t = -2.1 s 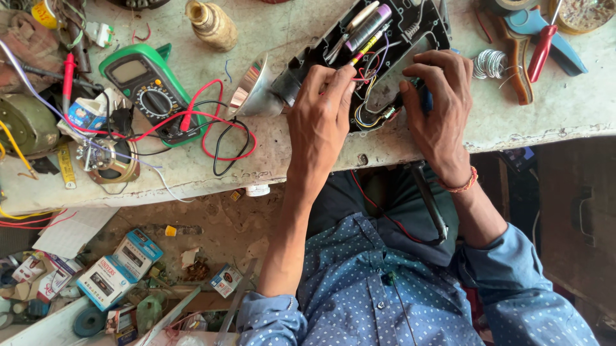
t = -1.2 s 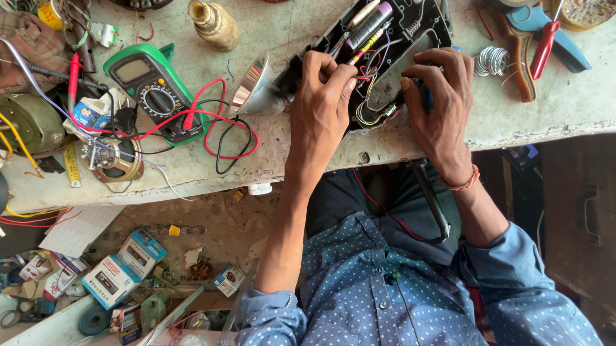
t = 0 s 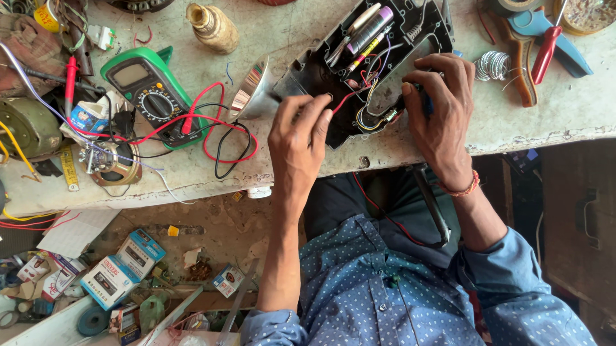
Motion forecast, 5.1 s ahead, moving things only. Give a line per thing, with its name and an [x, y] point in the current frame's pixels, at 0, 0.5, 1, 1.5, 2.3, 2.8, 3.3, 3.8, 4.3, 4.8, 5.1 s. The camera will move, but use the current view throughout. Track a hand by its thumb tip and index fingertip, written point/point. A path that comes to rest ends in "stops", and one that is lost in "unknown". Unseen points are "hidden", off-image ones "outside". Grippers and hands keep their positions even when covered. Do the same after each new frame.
left hand: [328, 111]/[326, 96] [327, 119]/[321, 106] [324, 126]/[321, 113] [321, 106]/[323, 93] [329, 102]/[324, 94] [328, 102]/[325, 94] [322, 103]/[321, 88] stops
right hand: [406, 85]/[411, 83] [407, 84]/[412, 82] [407, 84]/[412, 82] [407, 83]/[412, 82] [411, 84]/[416, 79] [501, 88]/[509, 68] [486, 92]/[498, 73] [487, 99]/[495, 75] [487, 99]/[494, 77] [488, 101]/[497, 78] [497, 95]/[516, 68]

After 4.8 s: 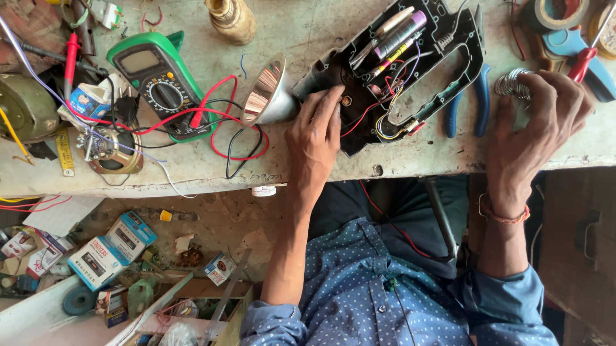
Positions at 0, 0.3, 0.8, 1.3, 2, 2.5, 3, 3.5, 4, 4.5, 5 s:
short red wire: [514, 33] [514, 33] [514, 33] [514, 33] [514, 33] [514, 33] [555, 30] [359, 113] [357, 108] [346, 88] [329, 98]
left hand: [337, 107]/[340, 84] [335, 107]/[338, 85] [337, 107]/[341, 86] [340, 110]/[344, 90] [340, 109]/[344, 90] [326, 104]/[327, 85] [314, 110]/[312, 92] [312, 109]/[312, 92] [323, 107]/[324, 86] [342, 92]/[336, 69] [320, 91]/[328, 64]
right hand: [506, 115]/[518, 94] [517, 112]/[542, 86] [528, 111]/[544, 89] [526, 113]/[535, 98] [526, 108]/[532, 95] [520, 79]/[520, 65] [580, 82]/[572, 67] [399, 114]/[406, 109] [388, 105]/[390, 99] [361, 84]/[362, 76] [466, 121]/[484, 103]

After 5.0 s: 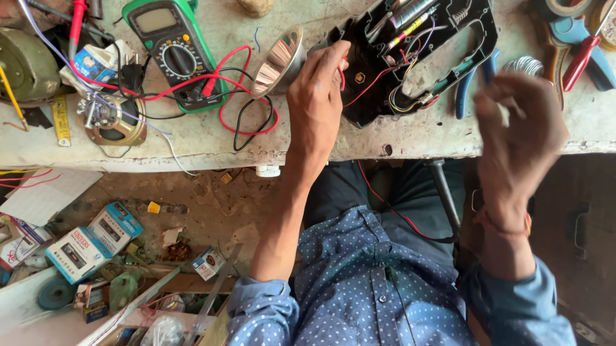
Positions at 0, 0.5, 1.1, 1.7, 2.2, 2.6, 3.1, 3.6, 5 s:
black soldering iron: [446, 197] [446, 197] [445, 200] [475, 224] [556, 238] [448, 74] [421, 64] [411, 61] [400, 50]
short red wire: [342, 77] [349, 66] [345, 75] [347, 73] [347, 79] [359, 90] [360, 91] [360, 90] [360, 97]
left hand: [333, 69]/[345, 40] [344, 62]/[345, 55] [344, 71]/[342, 57] [345, 72]/[342, 60] [345, 75]/[342, 62] [350, 89]/[346, 76] stops
right hand: [480, 97]/[499, 79] [491, 178]/[495, 172] [429, 196]/[447, 176] [460, 204]/[471, 197] [550, 250]/[546, 228] [445, 95]/[457, 65] [419, 68]/[420, 53] [406, 61]/[408, 51] [391, 68]/[387, 48]

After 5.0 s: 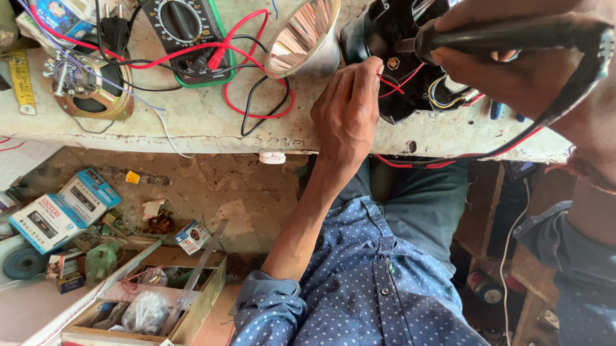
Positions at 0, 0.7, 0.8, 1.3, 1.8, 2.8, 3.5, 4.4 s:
black soldering iron: [472, 39] [472, 44] [473, 42] [477, 47] [505, 39] [531, 36] [537, 52] [469, 37]
short red wire: [391, 85] [389, 83] [389, 83] [392, 78] [405, 62] [387, 71] [388, 82] [388, 97]
open black torch casing: [424, 23] [424, 23] [424, 23] [424, 23] [424, 23] [451, 46] [451, 48] [427, 67]
left hand: [378, 71]/[375, 59] [376, 70]/[373, 58] [377, 69]/[374, 58] [380, 67]/[376, 57] [391, 53]/[388, 40] [380, 50]/[385, 36] [379, 52]/[384, 32] [382, 59]/[382, 35]
right hand: [442, 57]/[442, 31] [451, 62]/[452, 38] [448, 61]/[451, 36] [456, 62]/[457, 39] [488, 63]/[487, 41] [542, 67]/[535, 69] [539, 72]/[529, 77] [474, 60]/[471, 64]

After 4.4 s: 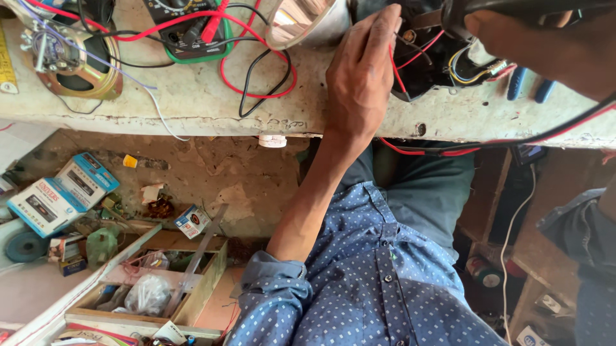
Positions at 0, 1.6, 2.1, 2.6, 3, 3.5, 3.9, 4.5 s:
black soldering iron: [486, 10] [549, 11] [570, 108] [584, 170] [565, 230] [504, 213] stops
short red wire: [397, 75] [404, 60] [409, 57] [411, 50] [404, 51] [399, 48] [394, 54] [398, 55]
open black torch casing: [445, 38] [448, 29] [457, 28] [465, 34] stops
left hand: [391, 33]/[393, 5] [394, 29]/outside [388, 34]/outside [391, 21]/outside [379, 26]/outside [385, 23]/outside [379, 23]/[396, 5] [378, 23]/outside

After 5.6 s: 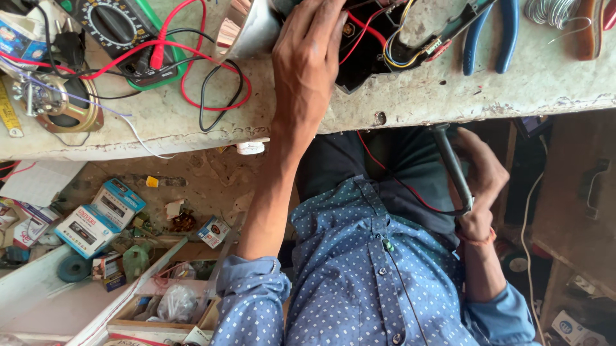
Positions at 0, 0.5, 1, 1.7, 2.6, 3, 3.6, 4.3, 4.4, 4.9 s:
short red wire: [367, 28] [371, 12] [384, 27] [370, 2] [367, 11] [368, 7] [374, 10] [368, 13] stops
open black torch casing: [390, 17] [390, 13] outside stops
left hand: [341, 17]/outside [344, 9]/outside [367, 21]/outside [353, 8]/outside [358, 15]/outside [360, 15]/outside [369, 17]/[365, 6] [358, 16]/[359, 7] stops
right hand: [450, 152]/[464, 135] [517, 146]/[532, 134] [496, 172]/[504, 163] [438, 102]/[445, 87] [380, 8]/outside [383, 13]/outside [389, 13]/[385, 4] [504, 10]/outside [534, 14]/outside outside

